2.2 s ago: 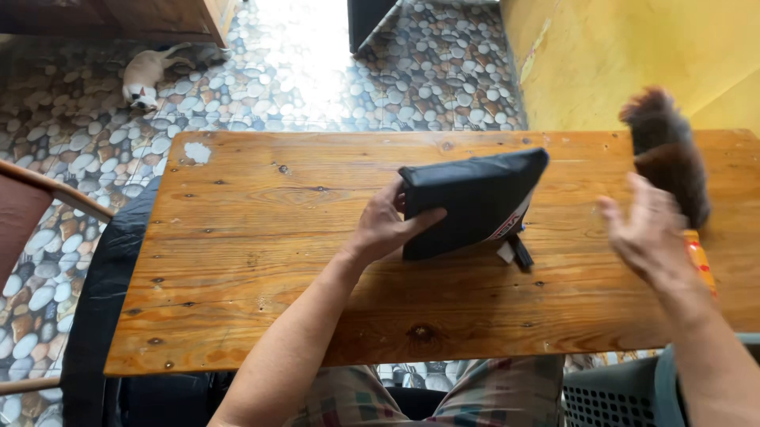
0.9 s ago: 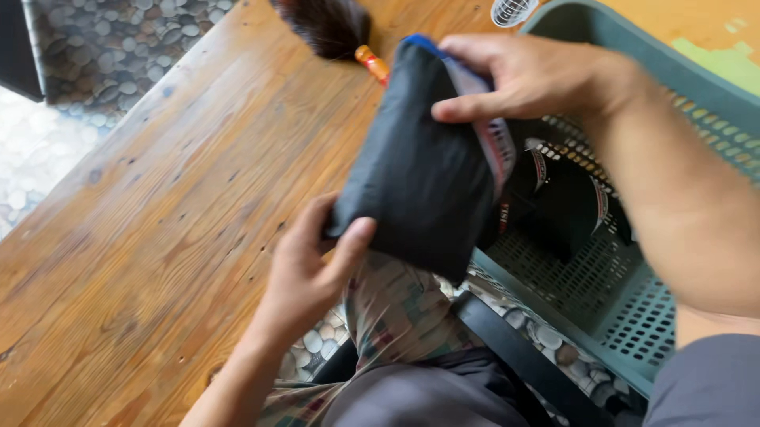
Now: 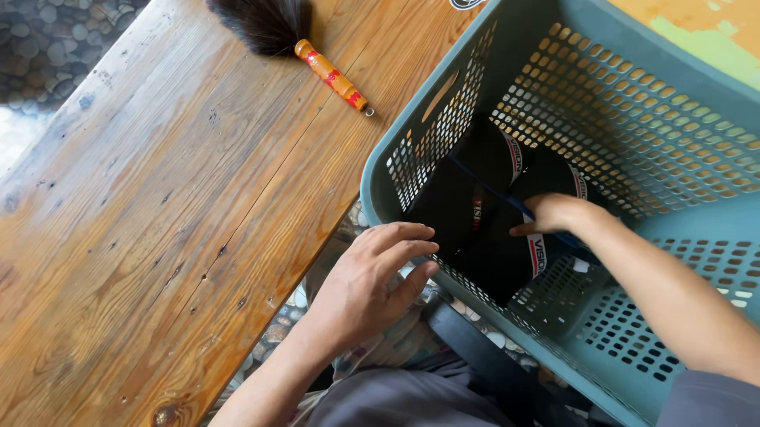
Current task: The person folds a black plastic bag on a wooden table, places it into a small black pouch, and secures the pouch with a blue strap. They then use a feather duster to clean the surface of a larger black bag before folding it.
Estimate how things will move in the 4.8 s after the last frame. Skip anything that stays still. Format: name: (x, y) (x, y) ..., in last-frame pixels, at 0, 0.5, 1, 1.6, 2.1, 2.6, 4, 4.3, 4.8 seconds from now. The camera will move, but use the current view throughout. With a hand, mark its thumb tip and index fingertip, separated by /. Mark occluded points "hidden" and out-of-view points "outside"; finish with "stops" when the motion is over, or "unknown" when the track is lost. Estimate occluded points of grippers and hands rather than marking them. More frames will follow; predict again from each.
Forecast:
small black pouch with VISION label: (499, 251) (545, 267) hidden hidden hidden hidden hidden hidden hidden
left hand: (433, 268)/(438, 251) (286, 383)/(296, 369) outside outside outside outside unknown
right hand: (509, 233)/(525, 213) (540, 231)/(565, 222) (334, 208)/(321, 184) outside outside outside outside outside unknown

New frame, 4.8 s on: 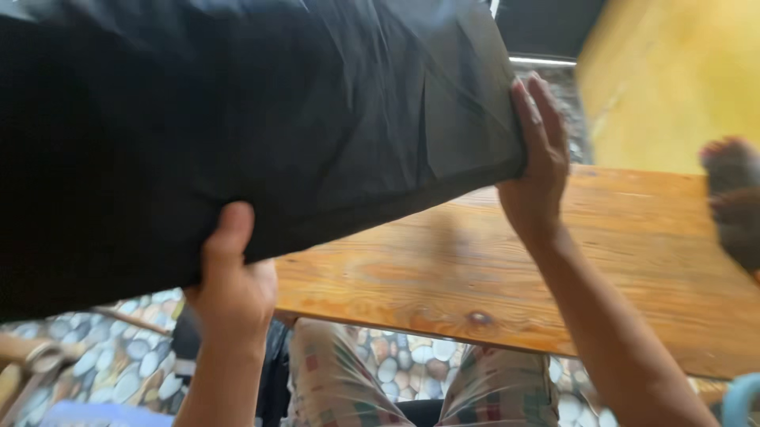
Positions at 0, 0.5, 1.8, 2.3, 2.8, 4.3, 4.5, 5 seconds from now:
feather duster with orange handle: (739, 219) (739, 219) hidden (453, 217) (389, 234) (699, 225) (745, 222) (669, 204)
large black plastic bag: (261, 136) (439, 215) (515, 218) (504, 215) (516, 210) (523, 214) (505, 231) (497, 227)
left hand: (223, 219)/(173, 194) (358, 213)/(353, 216) (357, 216)/(336, 188) (353, 205)/(334, 179) (347, 202)/(325, 173) (434, 194)/(430, 198) (426, 172)/(428, 168) (409, 138)/(410, 127)
right hand: (505, 134)/(512, 90) (601, 259)/(571, 229) unknown

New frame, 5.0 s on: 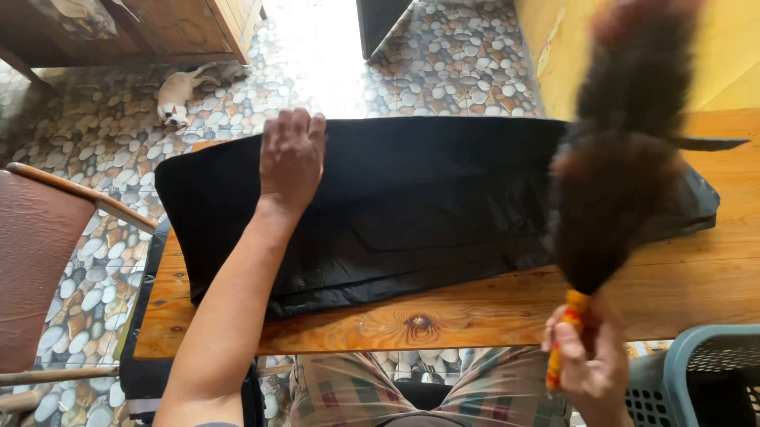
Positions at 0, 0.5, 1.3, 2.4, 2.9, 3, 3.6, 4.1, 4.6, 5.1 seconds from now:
feather duster with orange handle: (608, 196) (473, 226) (584, 224) (492, 216) (382, 245) (367, 252) (698, 205) (737, 219) (634, 192) (684, 230)
large black plastic bag: (439, 213) (432, 204) (477, 205) (506, 207) (484, 209) (478, 206) (464, 206) (459, 207) stops
left hand: (321, 130)/(318, 117) (364, 186)/(352, 164) (305, 196)/(278, 156) (308, 223)/(284, 185) (297, 224)/(280, 192) (291, 222)/(274, 189) (368, 235)/(379, 195) (384, 163)/(371, 157) (407, 188)/(388, 177) (403, 190)/(389, 167)
right hand: (565, 323)/(576, 282) (512, 328)/(512, 281) (542, 300)/(577, 276) (530, 293)/(533, 258) (443, 337)/(436, 291) (436, 333)/(424, 287) (644, 268)/(665, 255) (664, 282)/(692, 266) (577, 289)/(603, 261) (625, 284)/(653, 267)

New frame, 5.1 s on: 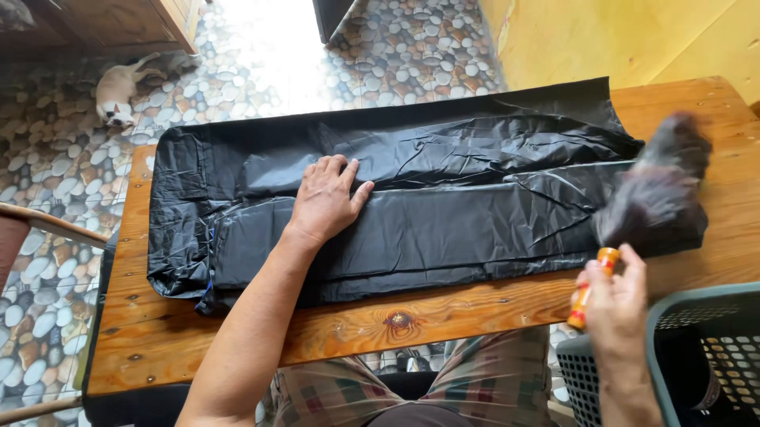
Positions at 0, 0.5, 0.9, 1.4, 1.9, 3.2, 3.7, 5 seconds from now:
feather duster with orange handle: (647, 208) (569, 200) (341, 259) (259, 287) (649, 182) (508, 201) (592, 209) (460, 221)
left hand: (371, 186)/(355, 162) (354, 209)/(340, 173) (197, 219)/(176, 196) (187, 237)/(172, 216) (319, 288)/(315, 243) (324, 148)/(312, 152) (316, 194)/(305, 163) (256, 206)/(245, 180)
right hand: (596, 264)/(620, 245) (547, 271)/(563, 247) (376, 364)/(374, 308) (337, 363)/(322, 313) (606, 248)/(628, 233) (518, 337)/(529, 285) (567, 288)/(589, 258) (465, 318)/(470, 273)

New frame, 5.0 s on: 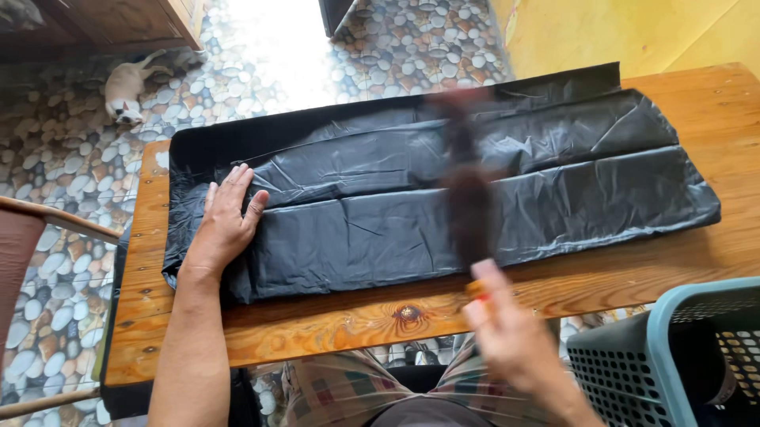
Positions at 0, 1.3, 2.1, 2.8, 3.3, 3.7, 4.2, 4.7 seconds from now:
feather duster with orange handle: (469, 211) (373, 263) (531, 226) (533, 220) (747, 294) (454, 251) (525, 221) (263, 254)
large black plastic bag: (433, 192) (451, 187) (446, 189) (444, 189) (450, 196) (458, 187) (438, 188) (430, 190)
left hand: (264, 198)/(254, 173) (239, 185)/(192, 153) (236, 181)/(221, 167) (230, 183)/(202, 157) (227, 233)/(248, 257) (285, 260)/(273, 224) (260, 265)/(239, 230) (164, 262)/(164, 241)
right hand: (474, 308)/(480, 263) (447, 356)/(436, 301) (555, 328)/(564, 295) (542, 318)/(549, 287) (711, 348)/(738, 324) (504, 376)/(504, 322) (491, 332)/(509, 301) (299, 363)/(293, 317)

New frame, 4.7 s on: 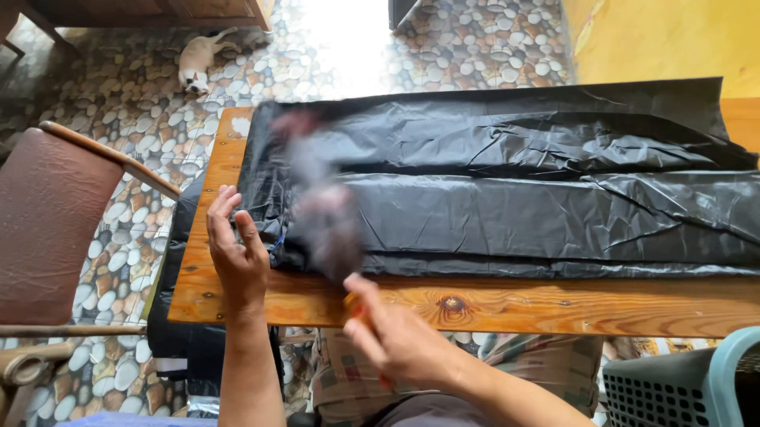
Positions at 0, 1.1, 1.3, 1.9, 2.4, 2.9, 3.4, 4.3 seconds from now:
feather duster with orange handle: (327, 223) (670, 229) outside outside (622, 255) (430, 263) (388, 263) (426, 212)
large black plastic bag: (499, 184) (515, 187) (501, 184) (514, 181) (509, 187) (508, 179) stops
left hand: (241, 215)/(240, 197) (403, 165)/(385, 142) (427, 146)/(401, 123) (427, 226)/(431, 218) (433, 266)/(438, 231) (404, 271)/(413, 254) (344, 207)/(346, 196) (311, 211)/(307, 186)
right hand: (348, 330)/(345, 287) (656, 315)/(675, 293) (710, 307)/(734, 304) (735, 337)/outside (650, 364)/(655, 332) (499, 369)/(494, 320) (458, 366)/(448, 314) (427, 312)/(433, 273)

